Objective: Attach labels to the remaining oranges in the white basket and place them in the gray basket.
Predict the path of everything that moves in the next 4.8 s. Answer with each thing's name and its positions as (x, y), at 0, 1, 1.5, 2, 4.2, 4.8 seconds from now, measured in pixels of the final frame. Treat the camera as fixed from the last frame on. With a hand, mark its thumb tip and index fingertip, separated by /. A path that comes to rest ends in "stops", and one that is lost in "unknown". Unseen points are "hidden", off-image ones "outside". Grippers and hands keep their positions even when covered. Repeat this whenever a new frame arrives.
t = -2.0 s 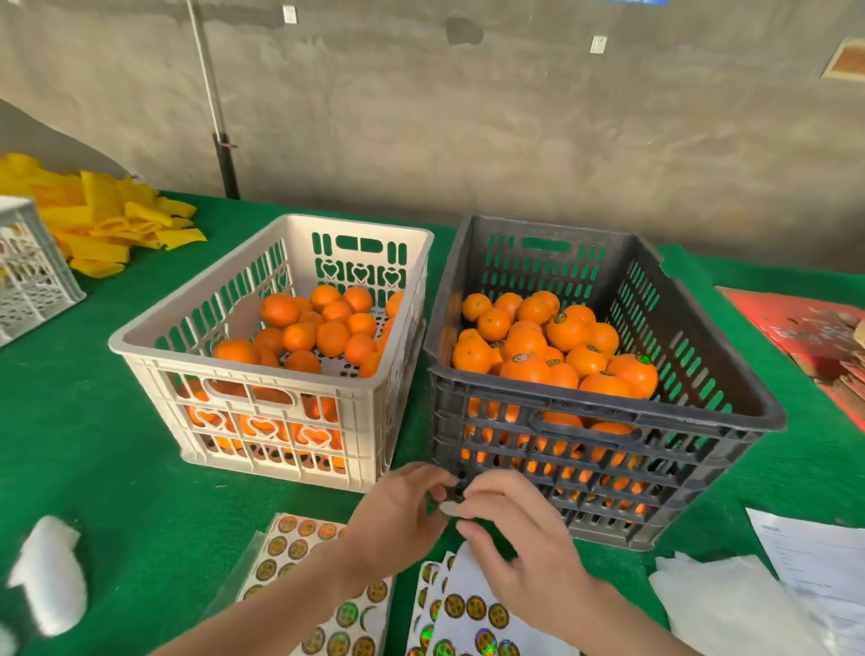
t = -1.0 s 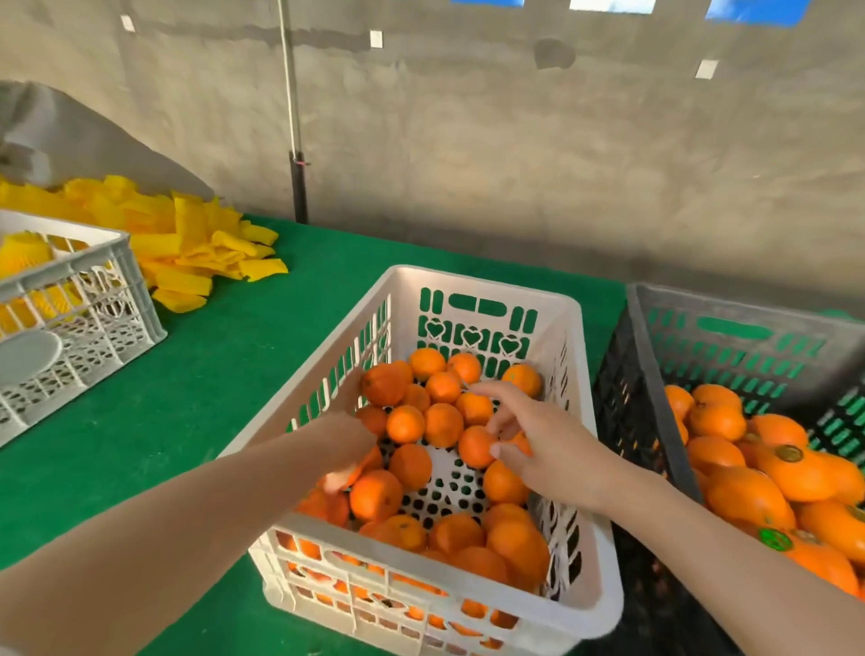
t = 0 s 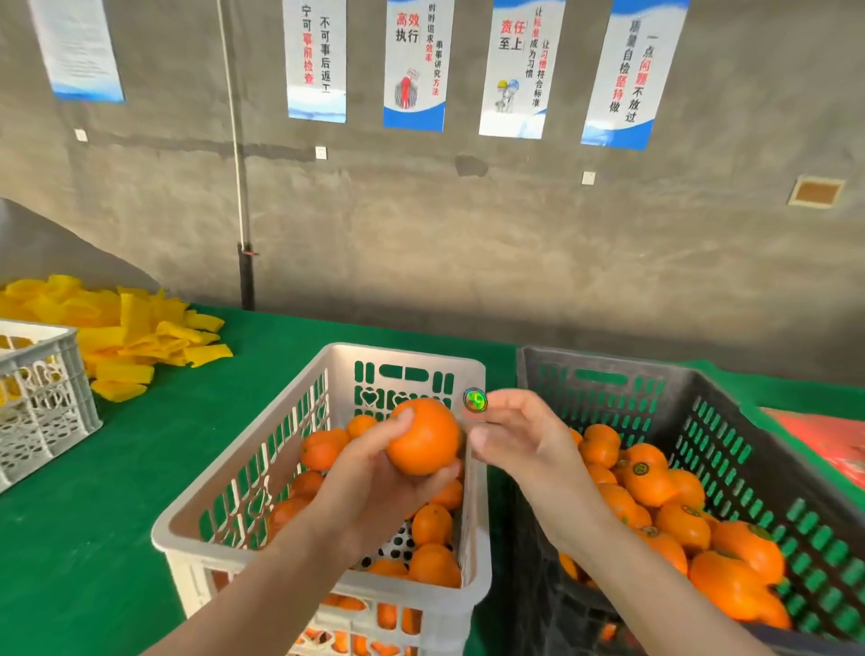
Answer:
orange: (423, 437) (533, 512) (644, 459) (593, 573) hidden hidden
round holographic sticker: (474, 400) (572, 522) (667, 443) (599, 573) hidden hidden
left hand: (430, 412)/(441, 407) (531, 471)/(571, 476) (592, 445)/(595, 454) (571, 509)/(583, 474) unknown
right hand: (463, 434)/(471, 396) (565, 509)/(578, 497) (618, 482)/(642, 407) (611, 624)/(575, 554) unknown

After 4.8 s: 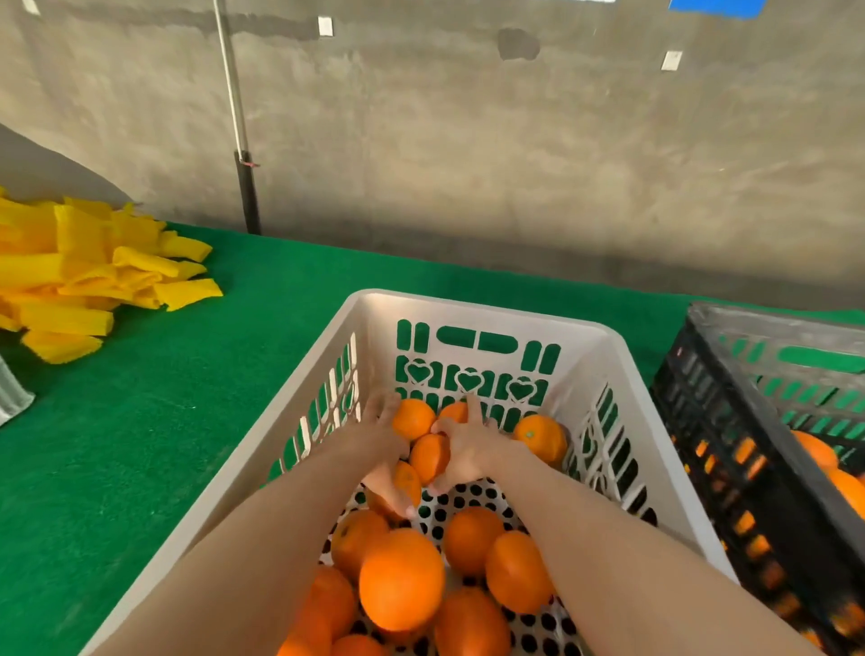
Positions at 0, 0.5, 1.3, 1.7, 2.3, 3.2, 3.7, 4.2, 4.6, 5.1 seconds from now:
orange: hidden hidden hidden hidden (475, 485) outside hidden hidden hidden outside
left hand: (411, 496)/(402, 438) (423, 511)/(384, 474) (510, 623)/(425, 564) (414, 470)/(439, 414) (408, 514)/(412, 445) outside unknown
right hand: (434, 493)/(432, 420) (445, 514)/(451, 453) (514, 497)/(535, 488) (531, 466)/(524, 412) (462, 504)/(462, 451) outside unknown

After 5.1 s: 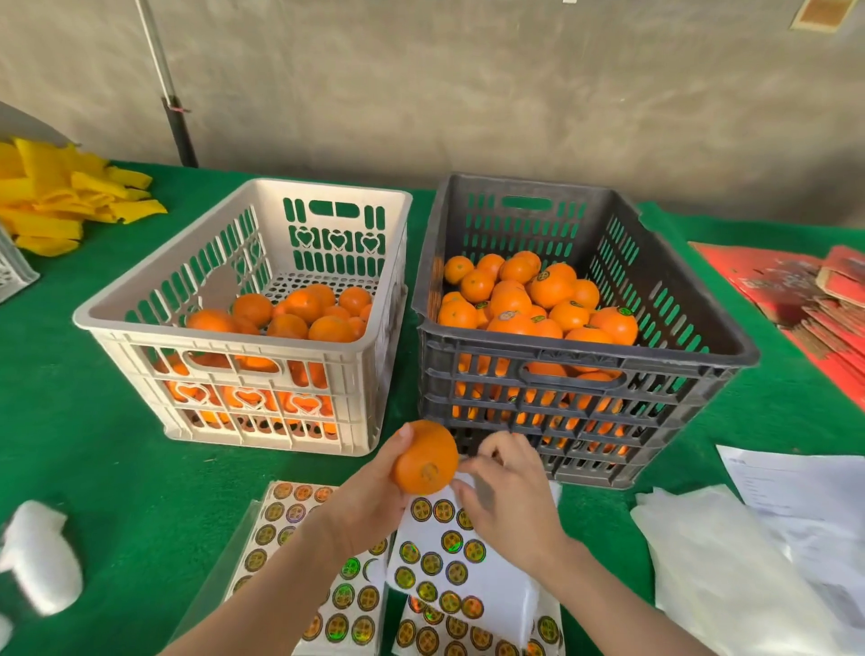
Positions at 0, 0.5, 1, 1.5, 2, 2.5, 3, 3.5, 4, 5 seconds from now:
orange: (424, 457) (426, 463) (427, 459) (433, 411) (447, 396) (541, 275) (549, 324) hidden hidden hidden
partly used sticker sheet: (466, 557) (468, 563) (450, 529) (450, 529) (450, 529) (450, 529) (450, 529) (449, 560) (450, 554) (486, 550)
round holographic sticker: hidden (472, 518) (484, 448) (456, 419) (454, 411) (544, 260) hidden hidden hidden hidden
left hand: (415, 430)/(436, 442) (421, 434)/(439, 454) (450, 499)/(439, 431) (436, 391)/(444, 377) (445, 376)/(467, 363) (453, 272)/(468, 241) (466, 281)/(468, 253) (449, 306)/(444, 283) (427, 499)/(422, 502) (398, 417)/(403, 402)
right hand: (456, 483)/(459, 473) (454, 509)/(458, 516) (489, 446)/(484, 454) (453, 407)/(461, 417) (421, 448)/(453, 337) (532, 303)/(541, 255) (537, 341)/(525, 313) (436, 500)/(464, 482) (448, 469)/(438, 463) (414, 392)/(410, 387)

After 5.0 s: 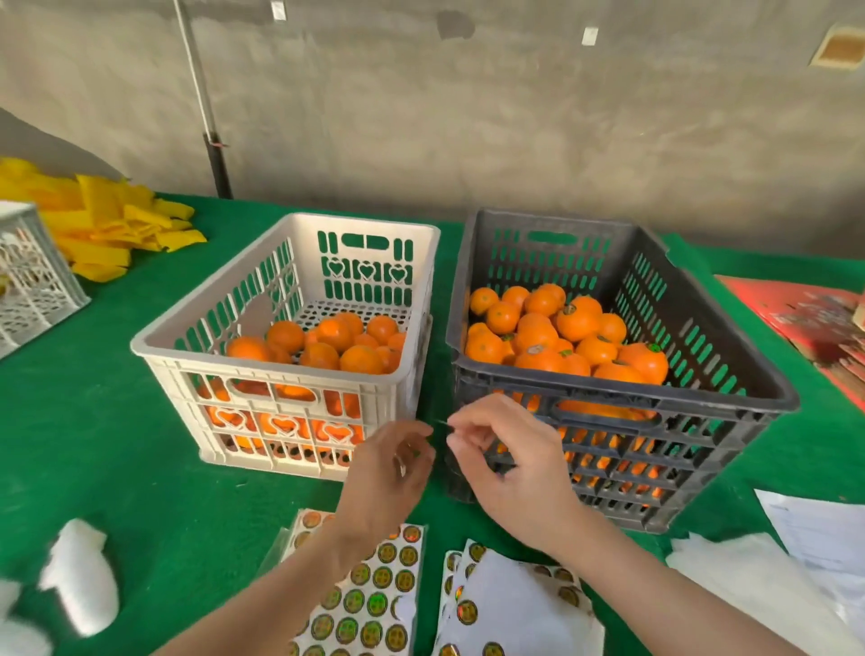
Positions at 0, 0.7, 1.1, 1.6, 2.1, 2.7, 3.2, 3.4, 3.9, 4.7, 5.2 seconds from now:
orange: hidden hidden (365, 316) (342, 273) (414, 318) (469, 335) (585, 256) (530, 298) (503, 338) stops
partly used sticker sheet: (516, 611) (516, 611) (516, 611) (516, 611) (516, 611) (516, 611) (516, 611) (516, 611) (516, 611) (524, 639) (530, 586)
round holographic sticker: (443, 423) (350, 255) (394, 218) (382, 209) (432, 319) (478, 336) (608, 251) (542, 284) hidden hidden hidden
round holographic sticker: hidden hidden hidden hidden hidden hidden hidden hidden hidden (472, 578) (488, 537)
left hand: (429, 450)/(435, 434) (355, 348)/(351, 332) (379, 324)/(363, 308) (340, 245)/(367, 257) (418, 289)/(446, 296) (466, 312)/(495, 316) (507, 321)/(510, 312) (517, 341)/(503, 333) (516, 328)/(501, 330) (468, 494)/(475, 478) (499, 523)/(492, 524)
right hand: (452, 428)/(447, 422) (372, 305)/(347, 243) (383, 278)/(391, 209) (362, 269)/(382, 214) (430, 310)/(436, 320) (442, 370)/(478, 291) (555, 274)/(592, 234) (518, 315)/(536, 280) (523, 256)/(532, 232) (507, 524)/(511, 545) (497, 529)/(499, 530)

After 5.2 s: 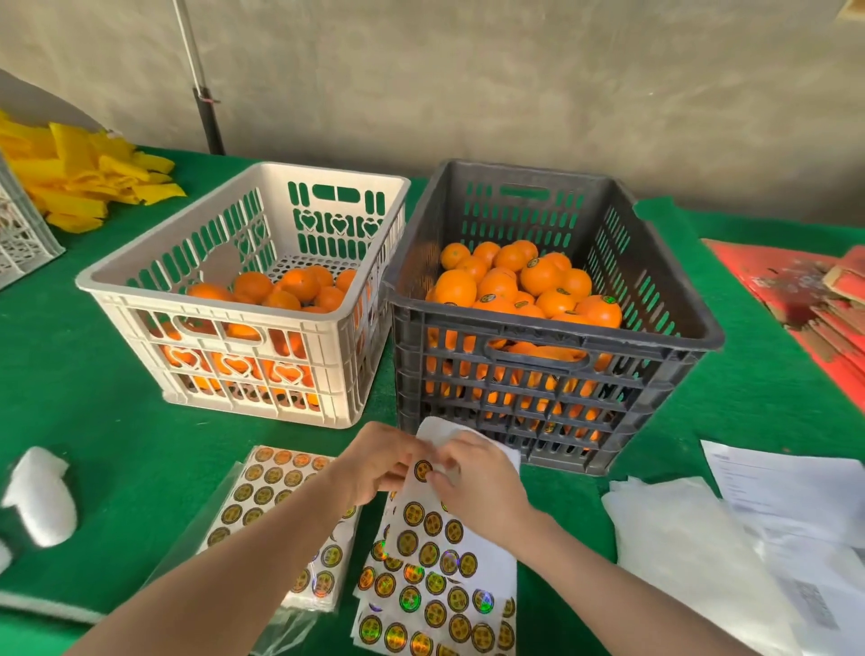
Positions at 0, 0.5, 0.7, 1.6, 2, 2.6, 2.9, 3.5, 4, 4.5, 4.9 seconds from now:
orange: hidden hidden hidden (271, 318) (286, 295) (280, 217) (311, 229) (336, 242) (436, 213) (473, 256) hidden
partly used sticker sheet: (453, 511) (451, 525) (451, 542) hidden hidden hidden hidden hidden (435, 400) stops
round holographic sticker: (423, 471) (419, 462) (409, 428) (285, 180) (296, 171) (320, 196) (320, 219) (335, 233) (450, 213) (480, 237) hidden
left hand: (435, 459)/(431, 460) (413, 469)/(422, 464) (415, 456)/(414, 444) (292, 306)/(270, 305) (296, 301)/(287, 283) (260, 188)/(300, 208) (297, 189)/(329, 211) (327, 205)/(355, 218) (389, 185)/(429, 210) (458, 278)/(449, 287) (455, 271)/(450, 280)
right hand: (431, 463)/(436, 465) (432, 460)/(431, 467) (420, 422)/(416, 425) (315, 239)/(286, 169) (319, 234)/(293, 160) (326, 195)/(319, 191) (326, 219)/(324, 221) (336, 233)/(350, 217) (405, 246)/(439, 167) (469, 269)/(480, 236) (461, 162)/(467, 146)

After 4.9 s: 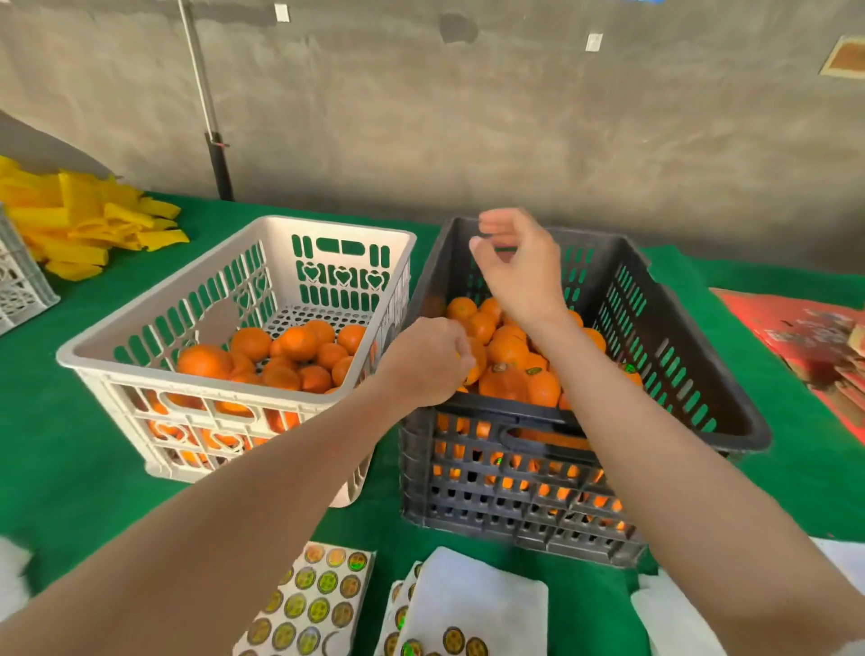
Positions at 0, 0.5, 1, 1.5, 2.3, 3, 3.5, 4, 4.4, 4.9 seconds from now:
orange: hidden hidden hidden hidden hidden hidden (265, 299) (323, 306) (366, 323) (445, 356)
partly used sticker sheet: (476, 609) outside (463, 635) (468, 642) outside stops
round holographic sticker: hidden hidden hidden (451, 607) (345, 364) (283, 264) (326, 274) (331, 298) (377, 318) (453, 364)
left hand: (468, 348)/(463, 357) (448, 379)/(446, 345) (429, 583)/(429, 579) (434, 588)/(446, 575) (319, 389)/(329, 380) unknown
right hand: (475, 237)/(481, 220) (431, 592)/(455, 554) (470, 526)/(465, 508) (449, 594)/(436, 577) (373, 408)/(348, 363) (309, 333)/(275, 255) (330, 273)/(329, 269) (336, 287)/(330, 277) (380, 314)/(382, 315) (412, 379)/(448, 302)

